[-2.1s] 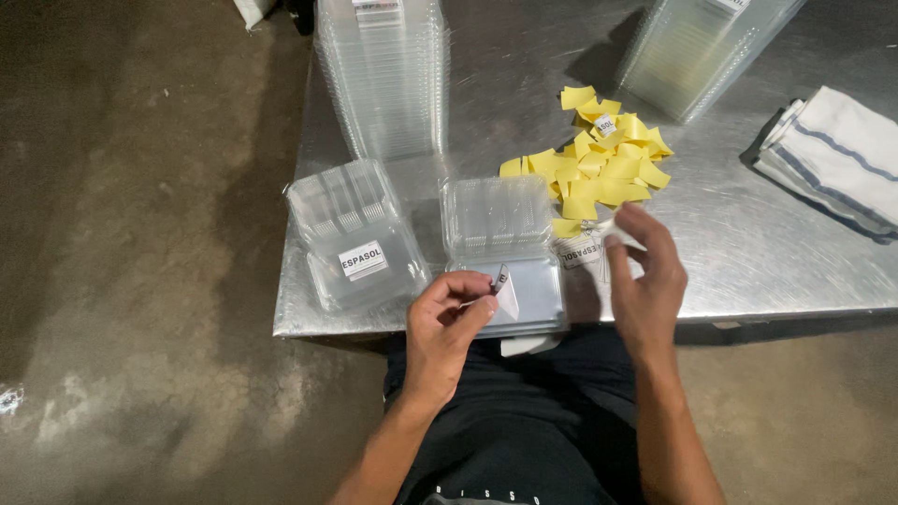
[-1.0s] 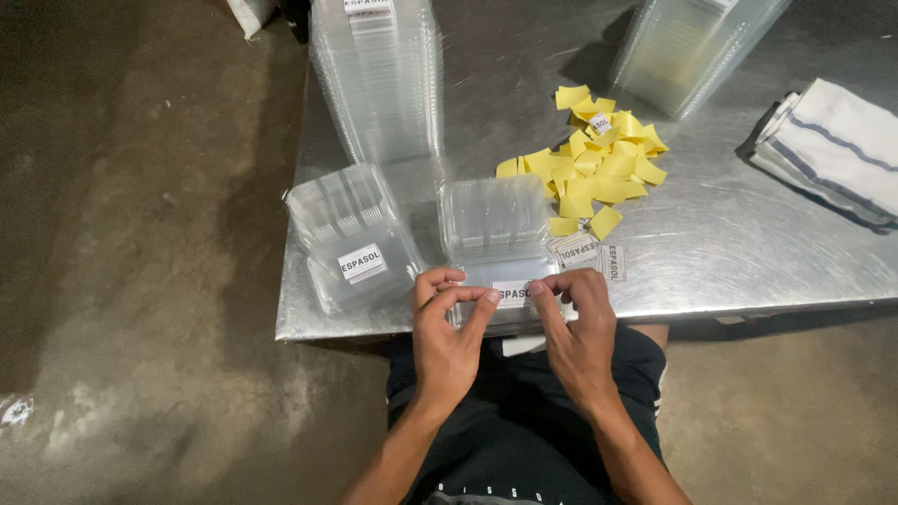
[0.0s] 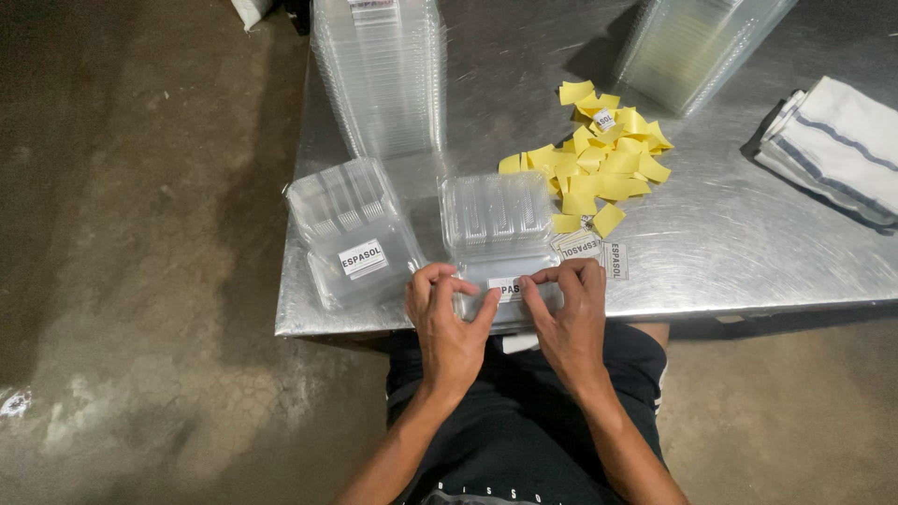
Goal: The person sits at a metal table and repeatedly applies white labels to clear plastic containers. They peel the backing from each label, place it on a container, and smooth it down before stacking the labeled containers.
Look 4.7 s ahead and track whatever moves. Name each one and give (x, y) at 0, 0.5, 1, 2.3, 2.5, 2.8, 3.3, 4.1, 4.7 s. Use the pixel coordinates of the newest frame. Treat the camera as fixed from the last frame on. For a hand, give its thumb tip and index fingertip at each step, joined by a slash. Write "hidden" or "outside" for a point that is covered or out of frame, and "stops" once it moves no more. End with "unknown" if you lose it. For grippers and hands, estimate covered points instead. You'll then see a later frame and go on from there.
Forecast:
clear plastic clamshell container: (501, 251) (498, 251) (498, 251) (507, 272) (505, 270) (500, 266) (315, 210) (355, 232) (355, 232)
white ESPASOL label: (508, 290) (509, 288) (493, 293) (476, 323) (473, 321) (411, 292) (325, 251) (360, 256) (360, 256)
left hand: (499, 295)/(471, 293) (483, 289)/(443, 268) (496, 294)/(429, 249) (529, 394)/(504, 270) (528, 391)/(502, 267) (508, 385)/(479, 267) (378, 287)/(353, 210) (486, 313)/(470, 251) (539, 320)/(539, 285)
right hand: (521, 282)/(543, 274) (544, 270)/(566, 258) (568, 282)/(568, 259) (569, 372)/(569, 315) (568, 368)/(568, 322) (596, 347)/(600, 340) (589, 305)/(587, 296) (574, 255)/(604, 243) (597, 263)/(602, 258)

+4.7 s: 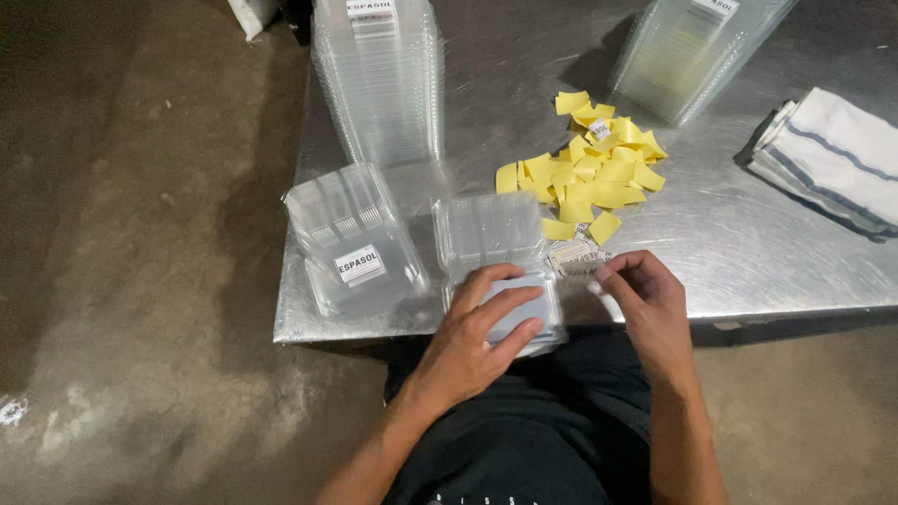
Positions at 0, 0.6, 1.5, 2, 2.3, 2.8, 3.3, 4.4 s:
white ESPASOL label: (596, 279) (533, 301) (525, 316) (522, 317) (524, 308) (501, 301) (500, 308) (508, 307)
left hand: (537, 329)/(537, 294) (535, 322)/(537, 306) (542, 347)/(548, 333) (546, 348)/(547, 333) (535, 345)/(532, 336) (491, 314)/(493, 312) (514, 317)/(493, 287) (499, 323)/(489, 328)
right hand: (595, 272)/(600, 267) (565, 325)/(571, 306) (571, 334)/(586, 321) (562, 338)/(578, 320) (558, 338)/(578, 323) (609, 232)/(611, 216) (524, 321)/(532, 308) (527, 296)/(537, 294)

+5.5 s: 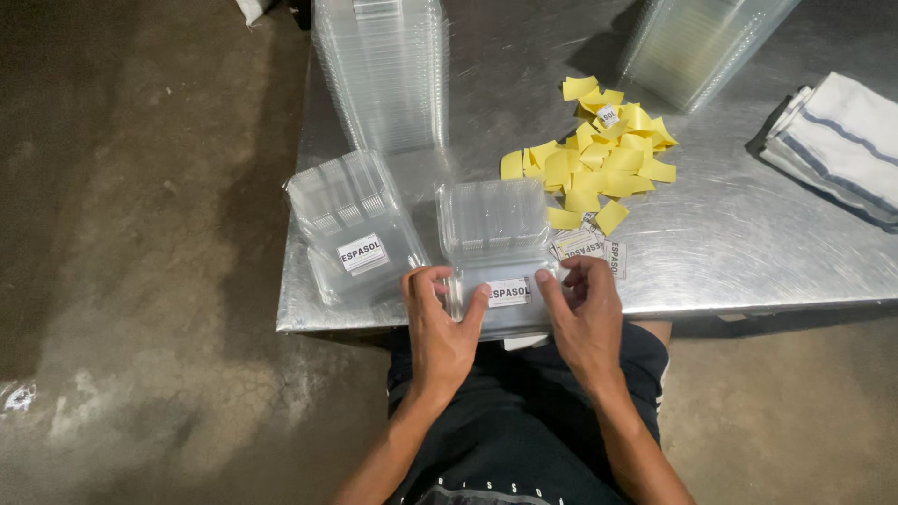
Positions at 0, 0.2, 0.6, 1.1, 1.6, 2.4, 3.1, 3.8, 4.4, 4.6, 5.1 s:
clear plastic clamshell container: (500, 257) (499, 257) (496, 264) (346, 217) stops
white ESPASOL label: (508, 292) (509, 292) (506, 299) (350, 236) stops
white ESPASOL label: hidden hidden hidden hidden (593, 244) (560, 260) (537, 295) (524, 293) (529, 306) (527, 304) (525, 299)
white ESPASOL label: hidden hidden hidden hidden (604, 251) (598, 259) (610, 262) (624, 266) stops
left hand: (486, 291)/(447, 272) (485, 296)/(443, 270) (477, 298)/(440, 265) (318, 238)/(291, 229) (420, 254)/(408, 239) (548, 271)/(549, 262) (541, 322)/(548, 309) (537, 315)/(537, 304) (547, 330)/(548, 318) (547, 329)/(547, 317) (547, 332)/(535, 314)
right hand: (538, 275)/(563, 268) (543, 283)/(566, 266) (559, 286)/(568, 261) (583, 248)/(609, 238) (614, 237)/(616, 235) (611, 246)/(613, 237) (558, 289)/(564, 268) (555, 307)/(566, 295) (562, 322)/(589, 308) stops

